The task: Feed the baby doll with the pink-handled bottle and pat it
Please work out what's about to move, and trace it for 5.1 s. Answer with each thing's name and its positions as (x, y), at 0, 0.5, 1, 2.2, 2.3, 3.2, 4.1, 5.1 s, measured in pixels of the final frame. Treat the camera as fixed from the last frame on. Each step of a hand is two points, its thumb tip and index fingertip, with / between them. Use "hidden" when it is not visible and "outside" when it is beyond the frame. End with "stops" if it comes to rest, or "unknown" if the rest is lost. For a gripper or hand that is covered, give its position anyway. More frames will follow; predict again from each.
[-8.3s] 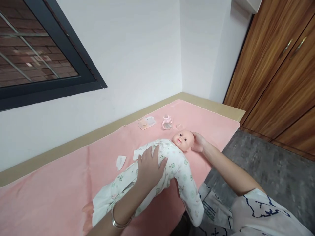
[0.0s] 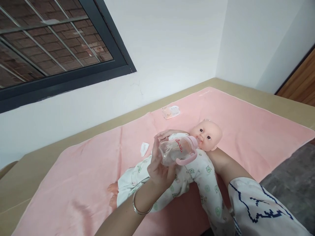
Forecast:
left hand: (175, 160)/(161, 153) (176, 162)/(162, 157) (177, 162)/(161, 157) (177, 162)/(161, 156) (177, 163)/(162, 157) (179, 164)/(164, 159) stops

